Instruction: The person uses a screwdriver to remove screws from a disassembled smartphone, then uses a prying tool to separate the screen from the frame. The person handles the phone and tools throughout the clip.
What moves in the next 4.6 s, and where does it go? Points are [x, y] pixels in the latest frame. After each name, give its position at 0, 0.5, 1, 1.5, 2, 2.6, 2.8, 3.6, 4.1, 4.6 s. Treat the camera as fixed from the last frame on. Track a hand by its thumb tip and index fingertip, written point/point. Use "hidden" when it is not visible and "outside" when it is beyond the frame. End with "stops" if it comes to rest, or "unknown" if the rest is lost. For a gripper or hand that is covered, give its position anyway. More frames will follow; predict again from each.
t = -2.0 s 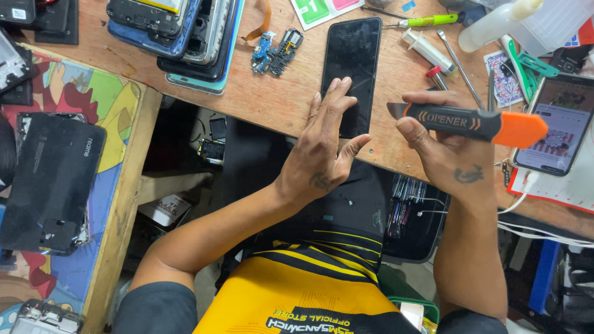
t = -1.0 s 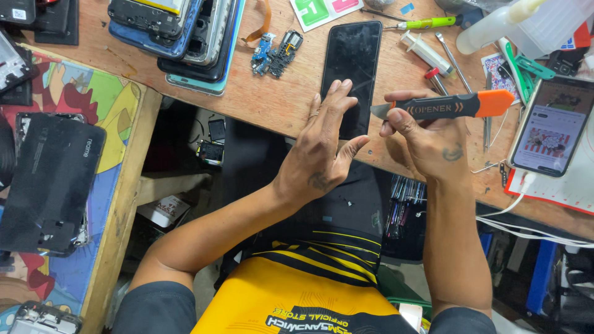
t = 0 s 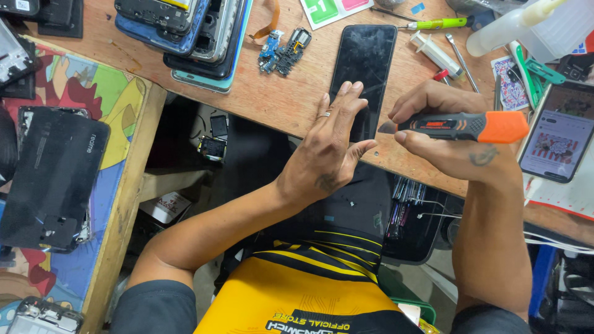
black smartphone: [361, 83] [358, 82] [357, 83] [356, 83] [359, 81] [363, 82] [364, 82] [372, 77] [382, 72] [379, 84]
orange and black prying tool: [455, 127] [439, 115] [418, 109] [408, 108] [444, 120] [437, 126] [438, 127] [462, 148] [431, 123] [450, 106]
left hand: [371, 145]/[363, 102] [370, 145]/[362, 102] [368, 145]/[361, 102] [366, 144]/[361, 102] [368, 144]/[360, 99] [368, 142]/[360, 99] [368, 142]/[362, 102] [378, 134]/[370, 105] [373, 132]/[372, 103] [379, 164]/[414, 93]
right hand: [397, 138]/[403, 121] [392, 133]/[395, 118] [383, 129]/[385, 113] [376, 130]/[378, 114] [387, 131]/[388, 113] [392, 132]/[401, 113] [392, 131]/[400, 113] [412, 136]/[415, 131] [386, 126]/[382, 103] [416, 129]/[404, 109]

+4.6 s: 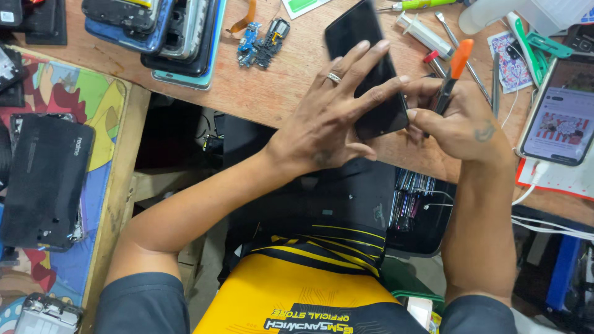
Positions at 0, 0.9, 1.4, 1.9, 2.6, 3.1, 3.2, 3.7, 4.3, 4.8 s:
black smartphone: [367, 70] [353, 98] [357, 93] [351, 94] [347, 95] [342, 95] [342, 96] [341, 97] [344, 98] [348, 96]
orange and black prying tool: [447, 88] [529, 82] [467, 150] [450, 156] [425, 157] [435, 158] [455, 154] [455, 156] [483, 141] [466, 131]
left hand: [370, 156]/[399, 79] [385, 155]/[401, 81] [400, 152]/[398, 71] [400, 137]/[396, 76] [394, 133]/[393, 82] [389, 131]/[390, 83] [390, 131]/[390, 84] [388, 129]/[390, 86] [390, 131]/[390, 91] [400, 134]/[393, 74]
right hand: [411, 116]/[398, 95] [486, 72]/[468, 74] [443, 123]/[460, 114] [428, 132]/[454, 120] [414, 127]/[435, 119] [415, 124]/[433, 120] [427, 121]/[445, 118] [425, 123]/[442, 116] [440, 123]/[455, 115] [422, 128]/[428, 110]

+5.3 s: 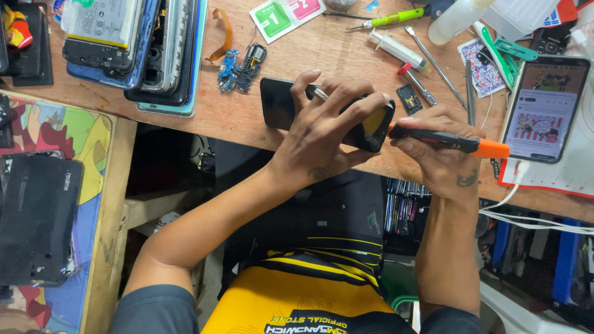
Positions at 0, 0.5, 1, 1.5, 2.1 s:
black smartphone: [327, 114] [329, 110] [329, 108] [328, 100] [365, 76]
orange and black prying tool: [445, 140] [447, 117] [449, 108] [485, 85] hidden
left hand: [375, 155]/[384, 100] [374, 148]/[379, 90] [365, 146]/[381, 86] [381, 138]/[376, 71] [405, 126]/[369, 44]
right hand: [395, 144]/[403, 123] [403, 121]/[408, 103] [408, 116]/[417, 101] [438, 94]/[457, 72] [387, 127]/[426, 53]

